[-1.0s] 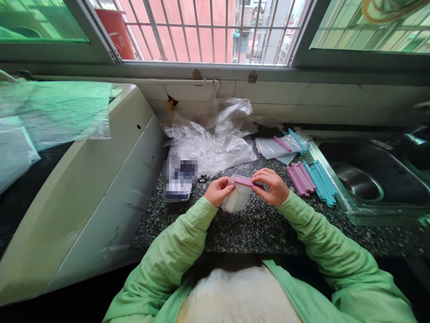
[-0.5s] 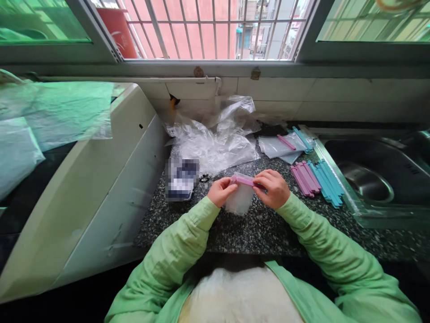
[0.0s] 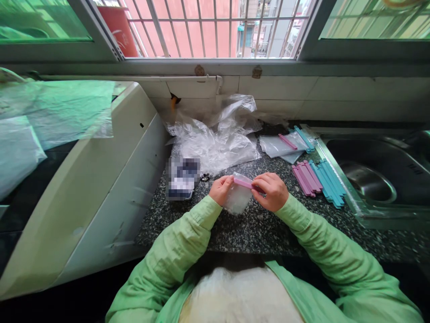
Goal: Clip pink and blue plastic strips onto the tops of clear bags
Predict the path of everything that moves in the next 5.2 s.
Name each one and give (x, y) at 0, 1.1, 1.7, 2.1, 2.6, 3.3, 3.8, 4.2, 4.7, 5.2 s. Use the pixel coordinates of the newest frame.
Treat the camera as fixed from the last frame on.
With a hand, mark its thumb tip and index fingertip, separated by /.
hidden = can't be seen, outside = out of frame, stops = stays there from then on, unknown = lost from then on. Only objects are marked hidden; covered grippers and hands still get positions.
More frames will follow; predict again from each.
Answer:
pink plastic sealing clip: (245, 182) (244, 186) (244, 186) (244, 186) (244, 184) (249, 183) (254, 182) (260, 181) stops
small folded clear bag: (237, 197) (237, 202) (238, 202) (238, 200) (239, 200) (238, 195) (235, 192) (233, 191) stops
left hand: (237, 175)/(234, 185) (236, 177)/(234, 185) (237, 177)/(233, 186) (239, 175)/(233, 185) (239, 175)/(237, 185) (235, 174)/(235, 182) (230, 169)/(231, 180) (228, 168)/(230, 178) (226, 166)/(227, 176) (224, 168)/(226, 177)
right hand: (252, 188)/(252, 187) (249, 192)/(249, 189) (251, 191)/(249, 190) (250, 189)/(248, 187) (250, 189)/(251, 185) (257, 186)/(257, 181) (263, 183)/(265, 179) (269, 182)/(270, 179) (273, 181)/(274, 178) (272, 180)/(273, 178)

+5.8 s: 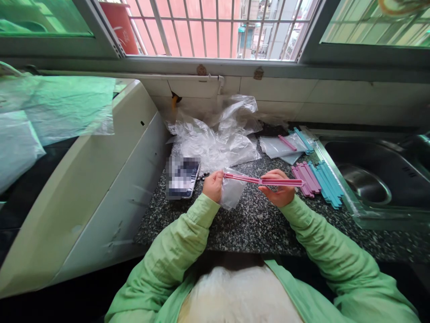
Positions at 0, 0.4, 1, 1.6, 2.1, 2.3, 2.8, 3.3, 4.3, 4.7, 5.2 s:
pink plastic sealing clip: (261, 181) (261, 182) (261, 181) (272, 172) (261, 182) (262, 181) (257, 183) (254, 184) (247, 180) (241, 180) (238, 179)
left hand: (225, 169)/(226, 180) (227, 169)/(228, 180) (230, 173)/(230, 175) (232, 178)/(229, 178) (234, 178)/(231, 181) (235, 178)/(232, 180) (234, 175)/(231, 176) (232, 175)/(228, 177) (235, 176)/(232, 178) (235, 177)/(233, 179) (235, 180)/(233, 180)
right hand: (259, 186)/(262, 179) (259, 184)/(260, 179) (260, 183)/(261, 180) (268, 174)/(269, 172) (258, 183)/(259, 181) (260, 182)/(260, 181) (256, 185)/(256, 183) (255, 187)/(256, 183) (256, 189)/(256, 185) (255, 189)/(253, 185) (253, 188)/(250, 183)

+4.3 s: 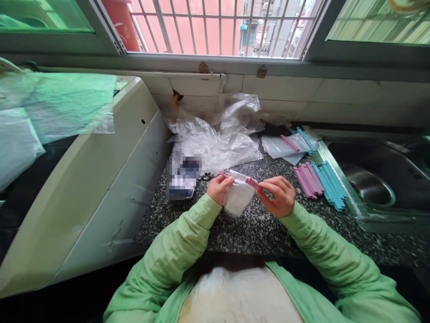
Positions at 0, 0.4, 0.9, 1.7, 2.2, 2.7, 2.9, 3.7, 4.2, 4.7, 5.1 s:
pink plastic sealing clip: (249, 181) (243, 180) (240, 180) (240, 180) (240, 180) (243, 187) (244, 186) (243, 187) (243, 187) (250, 177) (256, 173)
small folded clear bag: (239, 195) (239, 196) (238, 195) (237, 196) (237, 196) (238, 200) (238, 200) (237, 200) (236, 200) (244, 193) (251, 188)
left hand: (237, 177)/(233, 178) (237, 178)/(234, 180) (237, 180)/(235, 180) (239, 182)/(235, 181) (237, 178)/(236, 181) (243, 183)/(237, 189) (244, 184)/(237, 188) (242, 181)/(236, 188) (241, 181)/(236, 189) (245, 187)/(238, 192) (245, 189)/(233, 195)
right hand: (259, 190)/(259, 186) (257, 190)/(255, 186) (255, 189)/(252, 184) (254, 188)/(249, 183) (253, 189)/(249, 184) (248, 192)/(248, 191) (248, 192)/(249, 193) (249, 192)/(248, 193) (249, 192)/(249, 194) (258, 183)/(257, 185) (263, 179)/(262, 180)

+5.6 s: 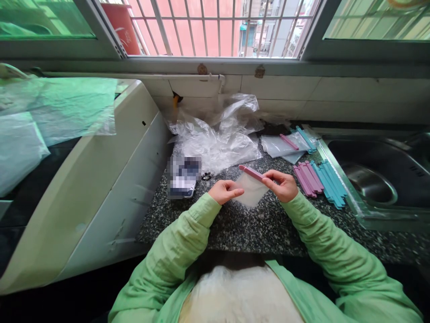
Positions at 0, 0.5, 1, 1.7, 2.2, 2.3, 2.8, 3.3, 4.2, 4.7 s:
pink plastic sealing clip: (254, 173) (245, 184) (237, 168) (241, 173) (245, 180) (246, 180) (278, 150) (299, 132) (294, 140) hidden
small folded clear bag: (250, 188) (245, 199) (240, 181) (240, 184) (241, 194) (242, 194) (267, 163) (287, 143) (285, 146) (277, 146)
left hand: (246, 192)/(241, 191) (246, 187)/(238, 189) (229, 173)/(228, 173) (234, 175)/(229, 178) (241, 182)/(235, 182) (242, 182)/(236, 182) (262, 167)/(257, 169) (275, 140)/(275, 142) (279, 140)/(275, 141) (230, 117)/(230, 119)
right hand: (262, 178)/(261, 180) (253, 187)/(253, 189) (251, 187)/(253, 190) (255, 183)/(254, 178) (255, 185)/(255, 181) (256, 185)/(255, 181) (283, 159)/(283, 157) (300, 142)/(303, 143) (293, 144)/(299, 146) (257, 104)/(258, 110)

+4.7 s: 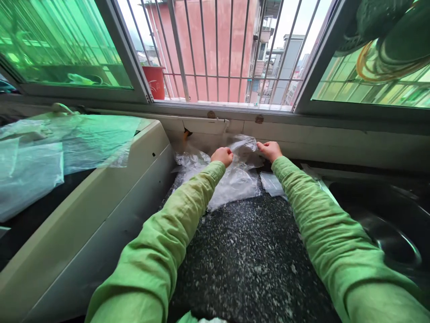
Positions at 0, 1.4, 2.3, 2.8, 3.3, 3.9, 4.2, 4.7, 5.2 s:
large clear plastic bag: (243, 153) (260, 213) (234, 265) (239, 270) (244, 275) (246, 272) (247, 268) (255, 224) (252, 228)
left hand: (232, 154)/(232, 156) (234, 189)/(235, 191) outside unknown
right hand: (257, 145)/(259, 149) (310, 219)/(296, 217) outside (271, 246)/(273, 248) (260, 228)/(264, 229) (275, 226)/(285, 230) (274, 221)/(281, 222) (289, 194)/(292, 192) (298, 204)/(300, 201)

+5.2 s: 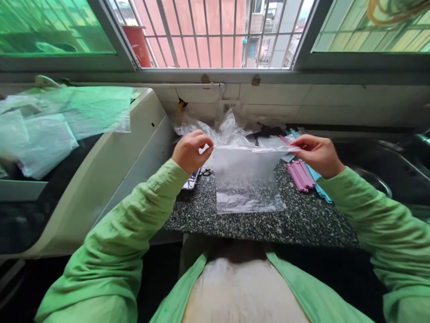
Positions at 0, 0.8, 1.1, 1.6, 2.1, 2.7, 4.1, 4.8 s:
large clear plastic bag: (249, 175) (251, 199) (251, 200) (250, 201) (251, 201) (251, 200) (254, 198) (239, 181)
left hand: (212, 147)/(210, 149) (222, 215)/(219, 218) (224, 220)/(220, 222) (226, 230)/(228, 223) (216, 188)/(217, 184) (217, 184)/(222, 183) (243, 175)/(242, 172) (235, 165)/(235, 167)
right hand: (287, 149)/(290, 148) (290, 201)/(285, 201) (289, 207)/(283, 208) (293, 214)/(284, 211) (280, 181)/(276, 180) (269, 177)/(268, 179) (263, 175)/(264, 176) (266, 161)/(267, 166)

